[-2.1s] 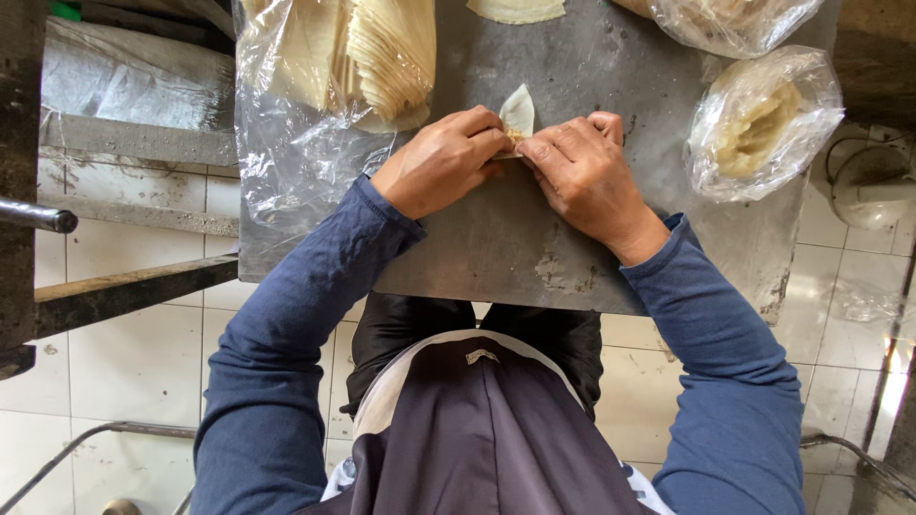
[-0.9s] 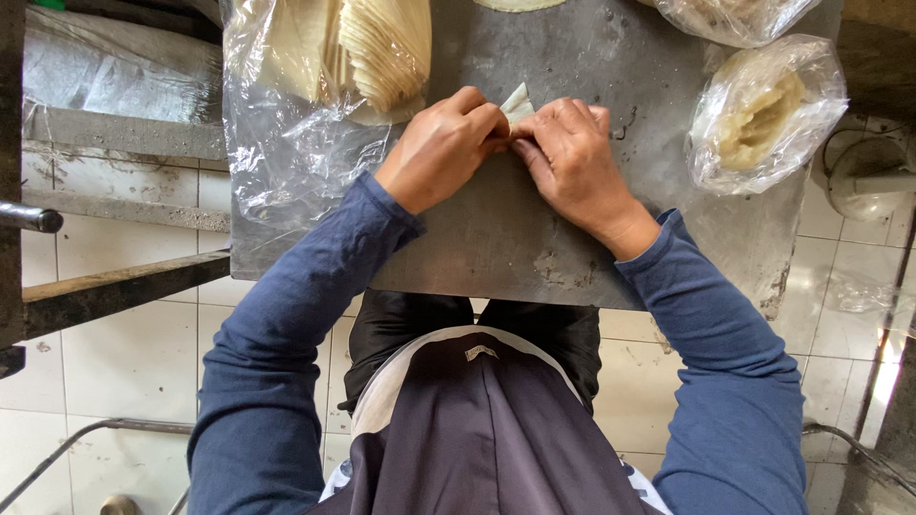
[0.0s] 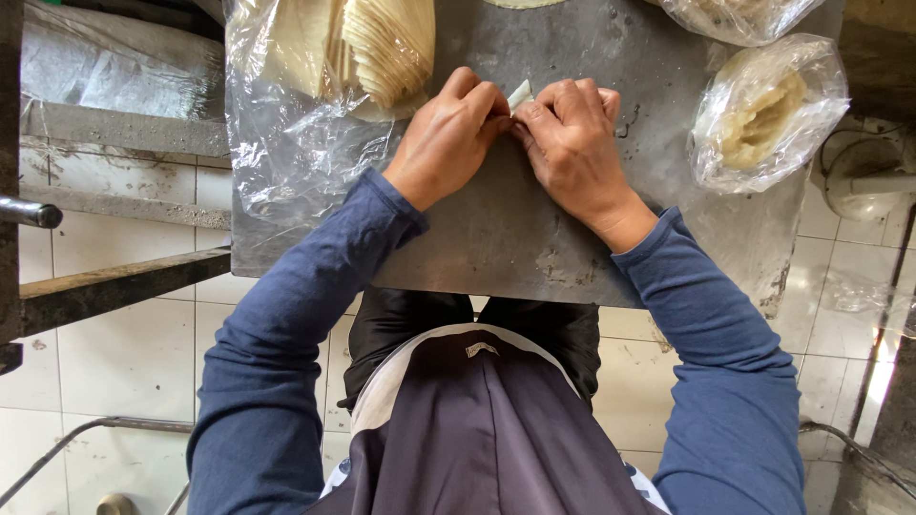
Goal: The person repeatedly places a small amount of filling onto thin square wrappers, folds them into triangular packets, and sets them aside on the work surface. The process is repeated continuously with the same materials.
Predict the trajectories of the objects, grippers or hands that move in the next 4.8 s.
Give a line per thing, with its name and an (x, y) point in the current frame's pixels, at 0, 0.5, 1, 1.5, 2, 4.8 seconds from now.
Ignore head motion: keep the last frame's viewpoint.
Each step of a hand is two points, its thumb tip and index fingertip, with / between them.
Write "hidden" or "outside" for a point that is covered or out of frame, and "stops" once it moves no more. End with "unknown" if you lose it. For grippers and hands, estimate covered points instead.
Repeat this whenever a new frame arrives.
thin pastry wrapper with filling: (518, 104) (517, 101) (509, 97) (518, 67) (526, 51) hidden
left hand: (501, 121)/(494, 108) (502, 111)/(493, 102) (494, 92)/(496, 76) (487, 76)/(491, 56) (491, 78)/(496, 59) (470, 65)/(477, 40)
right hand: (515, 126)/(519, 114) (517, 121)/(523, 111) (517, 132)/(528, 85) (528, 104)/(531, 50) (538, 55)/(536, 42) (570, 20)/(562, 8)

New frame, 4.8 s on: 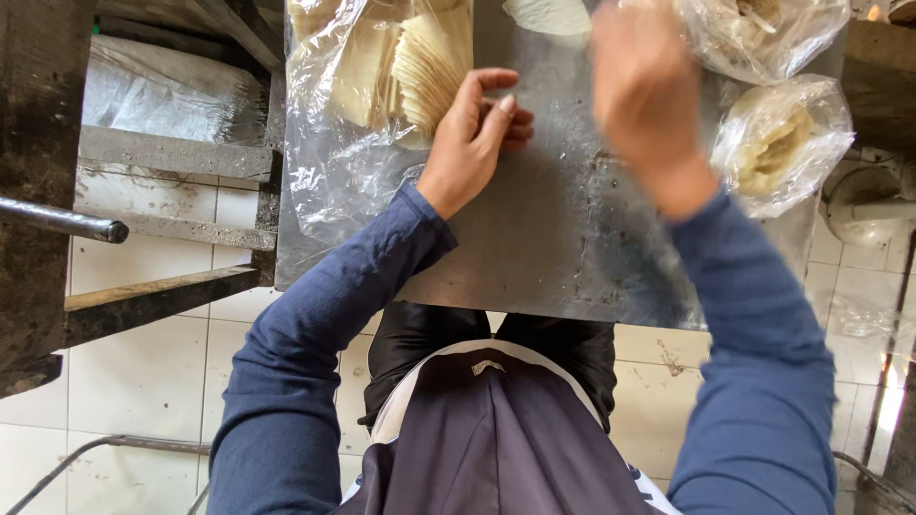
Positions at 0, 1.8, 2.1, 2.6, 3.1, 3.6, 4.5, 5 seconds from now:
small white plastic spoon: hidden hidden hidden hidden hidden (671, 111) (589, 162) (605, 155)
left hand: (510, 101)/(515, 79) (540, 165)/(532, 147) (540, 166)/(532, 148) (540, 168)/(534, 150) (536, 166)/(531, 150) stops
right hand: (603, 64)/(596, 54) (815, 9)/(812, 41) (816, 26)/(806, 39) (786, 33)/(793, 32) (803, 28)/(815, 32) (700, 119)/(715, 126) (617, 169)/(614, 168) (629, 163)/(622, 165)

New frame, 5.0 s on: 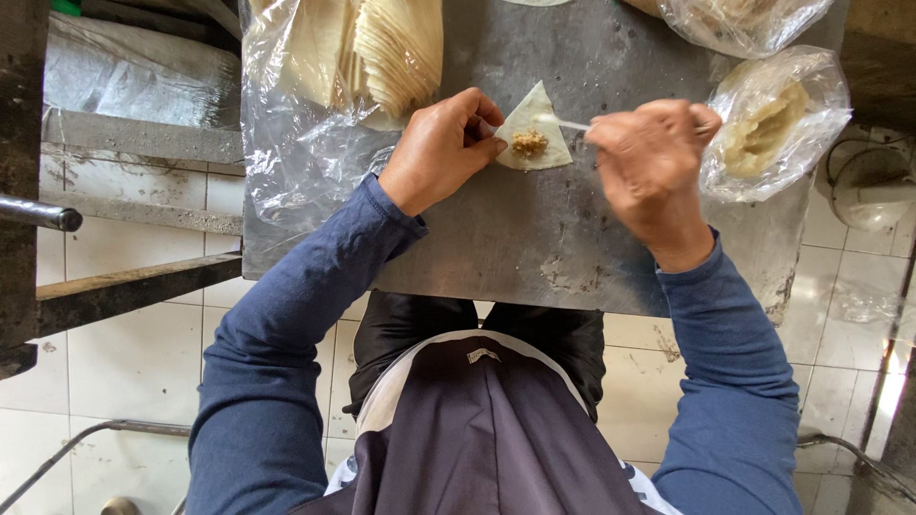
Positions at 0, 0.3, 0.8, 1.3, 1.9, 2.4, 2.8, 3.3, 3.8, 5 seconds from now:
small white plastic spoon: (571, 124) (630, 80) outside outside outside outside outside hidden hidden hidden
left hand: (501, 143)/(494, 123) (500, 130)/(493, 117) (506, 138)/(503, 121) (510, 149)/(509, 129) (506, 150)/(513, 130) (506, 153)/(514, 133) (508, 152)/(515, 132) (510, 170)/(516, 148) (516, 163)/(518, 136) (515, 135)/(508, 125)
right hand: (601, 135)/(593, 137) (779, 41)/(776, 37) (575, 172)/(575, 152) (565, 153)/(565, 149) (560, 163)/(560, 151) (559, 152)/(549, 130) (541, 158)/(536, 140) (535, 174)/(531, 145) (537, 160)/(535, 142) (530, 145)/(535, 128)

